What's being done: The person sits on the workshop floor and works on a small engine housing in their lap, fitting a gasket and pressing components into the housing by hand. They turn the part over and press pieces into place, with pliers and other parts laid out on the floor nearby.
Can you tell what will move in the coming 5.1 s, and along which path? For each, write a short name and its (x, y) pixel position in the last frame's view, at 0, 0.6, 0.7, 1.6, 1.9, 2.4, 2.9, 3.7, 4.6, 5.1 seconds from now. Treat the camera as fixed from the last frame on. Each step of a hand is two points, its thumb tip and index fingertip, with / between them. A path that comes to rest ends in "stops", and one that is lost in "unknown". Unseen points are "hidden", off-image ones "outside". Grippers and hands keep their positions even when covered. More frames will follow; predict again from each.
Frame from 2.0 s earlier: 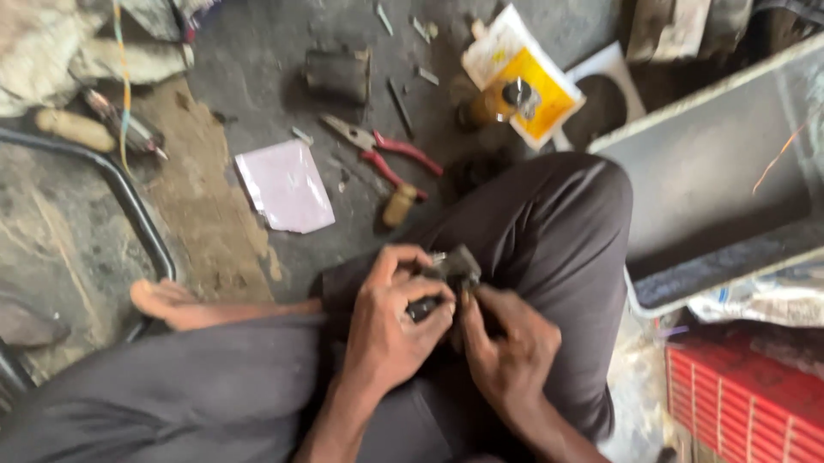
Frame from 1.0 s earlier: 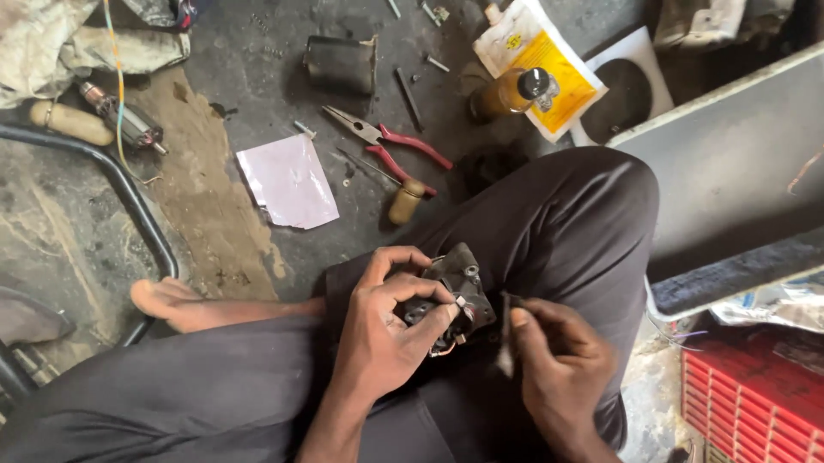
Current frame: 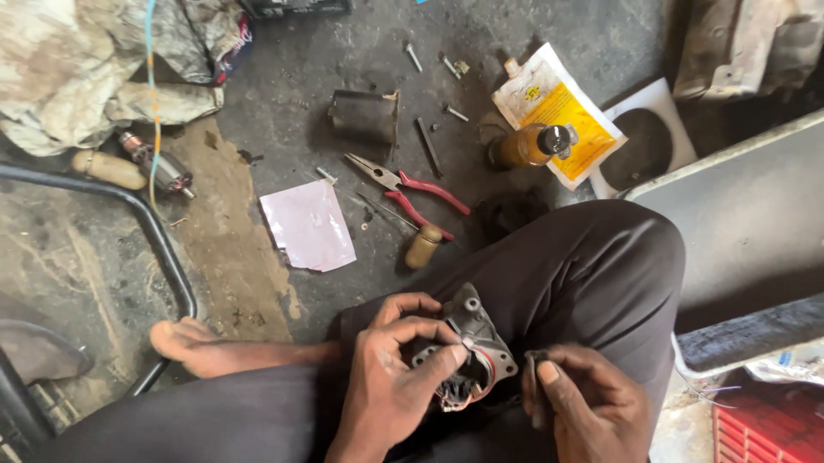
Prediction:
folded dark sandpaper strip: (534, 385) (519, 294) (515, 288) (503, 281) (499, 282) (497, 283) (494, 286) (487, 291) (482, 298) (479, 297)
left hand: (458, 354)/(454, 345) (461, 366)/(458, 355) (462, 371)/(457, 356) (463, 370)/(468, 354) (454, 369)/(466, 354) (465, 384)/(484, 360) (466, 388)/(477, 362) (463, 376)/(471, 362) (456, 373)/(460, 363) (467, 379)/(468, 361)
right hand: (554, 369)/(550, 355) (519, 270)/(496, 275) (522, 265)/(501, 268) (510, 258)/(494, 267) (507, 259)/(490, 269) (506, 261)/(488, 269) (503, 261)/(485, 269) (494, 264)/(478, 272) (491, 268)/(474, 279) (491, 268)/(473, 278)

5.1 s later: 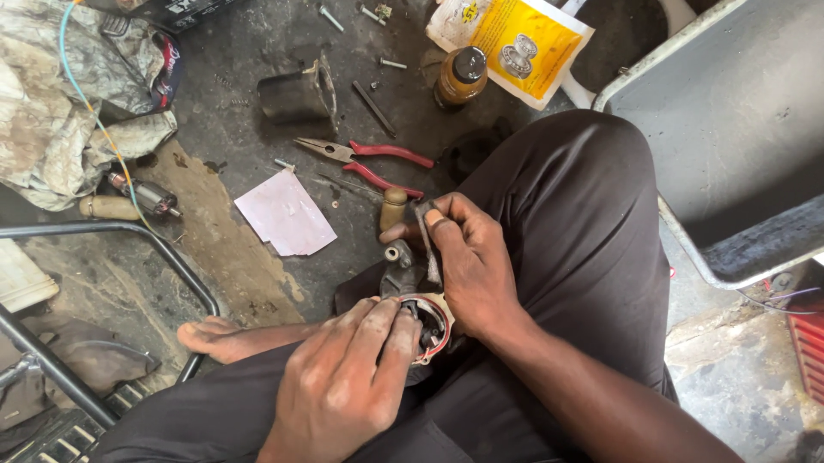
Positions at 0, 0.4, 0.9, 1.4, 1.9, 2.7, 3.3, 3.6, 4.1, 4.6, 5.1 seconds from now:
metal motor housing with red gasket: (412, 310) (414, 308) (414, 311) (412, 310) (411, 312) (408, 314) (407, 312) (406, 316) (413, 312) (418, 296) (411, 292)
folded dark sandpaper strip: (427, 243) (428, 240) (428, 243) (425, 247) (426, 250) (428, 261) (427, 251) (432, 250) (434, 253) (488, 282) (459, 313)
left hand: (406, 326)/(400, 309) (410, 333)/(398, 304) (398, 323)/(402, 301) (397, 327)/(395, 321) (411, 325)/(394, 319) (409, 320)/(391, 324) (396, 343)/(398, 324) (390, 323)/(383, 312) (407, 319)/(403, 303) (424, 321)/(415, 303) (417, 313)/(406, 293)
right hand: (432, 211)/(418, 225) (433, 210)/(419, 225) (432, 211)/(418, 226) (428, 213)/(416, 230) (430, 217)/(415, 232) (431, 229)/(414, 239) (432, 217)/(418, 231) (436, 219)/(422, 232) (437, 224)/(425, 235) (486, 261)/(487, 250) (448, 291)/(459, 290)

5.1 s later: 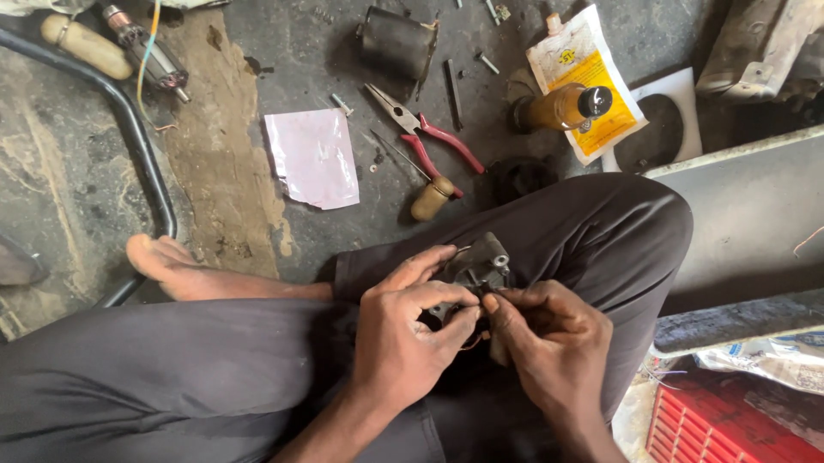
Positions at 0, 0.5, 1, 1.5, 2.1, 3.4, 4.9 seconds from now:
folded dark sandpaper strip: (496, 322) (495, 321) (494, 325) (497, 317) (494, 307) (502, 320) (513, 316)
right hand: (493, 298)/(500, 300) (495, 297)/(496, 298) (494, 294)/(500, 288) (490, 289)/(501, 280) (495, 290)/(504, 284) (497, 298)/(505, 294) (501, 316)/(498, 298)

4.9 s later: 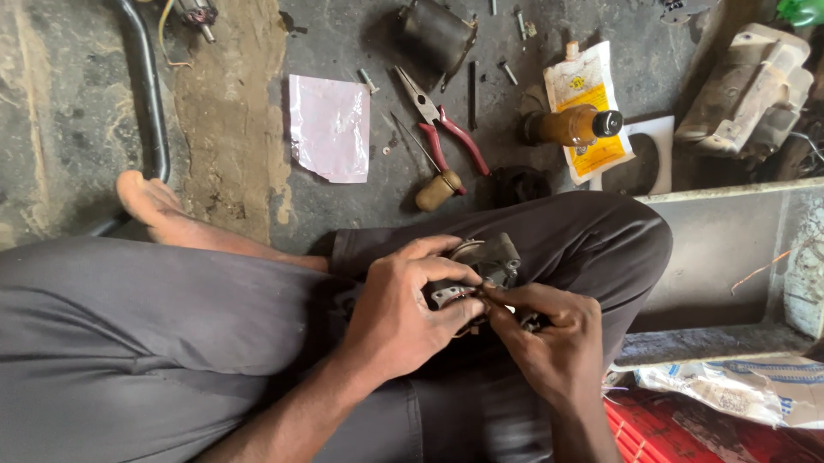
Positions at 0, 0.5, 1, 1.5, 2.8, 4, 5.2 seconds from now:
folded dark sandpaper strip: (505, 307) (511, 303) (495, 299) (506, 296) (495, 289) stops
left hand: (476, 307)/(474, 276) (474, 300)/(473, 274) (472, 299)/(469, 269) (473, 292)/(469, 262) (478, 291)/(470, 274) stops
right hand: (493, 306)/(493, 289) (521, 308)/(519, 287) (490, 293)/(495, 284) (498, 282)/(502, 279) (493, 281)/(499, 281) (494, 276)/(499, 271) (492, 278)/(496, 278)

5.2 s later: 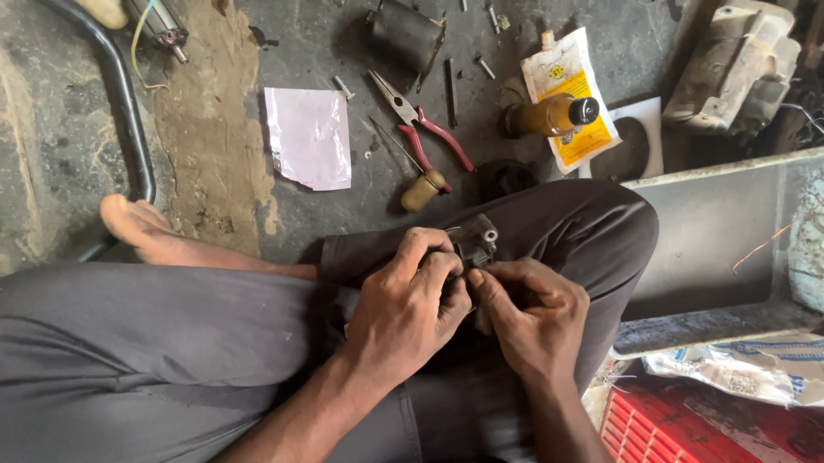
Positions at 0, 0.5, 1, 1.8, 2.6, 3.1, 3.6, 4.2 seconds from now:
folded dark sandpaper strip: (479, 283) (475, 279) (484, 271) (480, 270) (479, 264) (486, 253) (485, 255) (487, 266)
right hand: (475, 272)/(481, 271) (477, 269)/(484, 265) (501, 259)/(502, 257) (486, 258)/(493, 256) stops

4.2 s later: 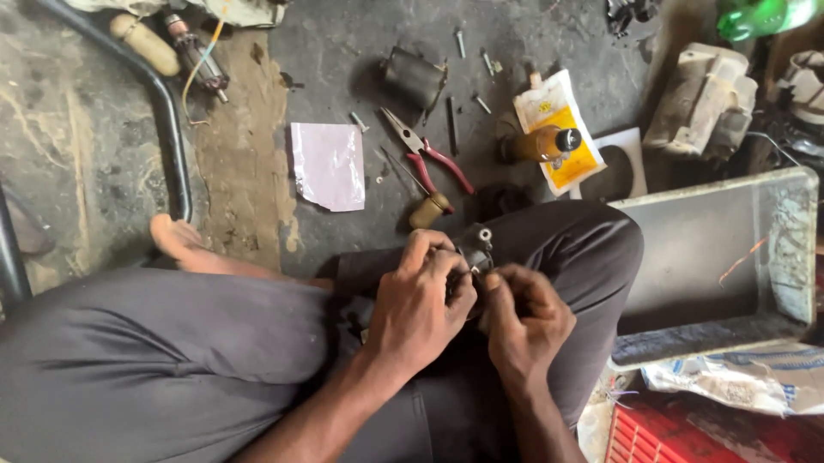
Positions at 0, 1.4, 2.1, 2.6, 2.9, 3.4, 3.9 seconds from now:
folded dark sandpaper strip: (487, 280) (487, 264) (484, 263) (484, 273) (484, 270) (571, 299) (531, 286)
left hand: (471, 282)/(459, 271) (473, 284)/(463, 271) (475, 283)/(463, 270) (474, 286)/(464, 275) (474, 286)/(465, 272) (464, 268)/(455, 256) (459, 260)/(452, 251)
right hand: (489, 273)/(496, 270) (492, 268)/(495, 268) (488, 271)/(495, 262) (485, 272)/(489, 265) (485, 270)/(491, 264) (589, 285)/(586, 276) (576, 281)/(541, 265)

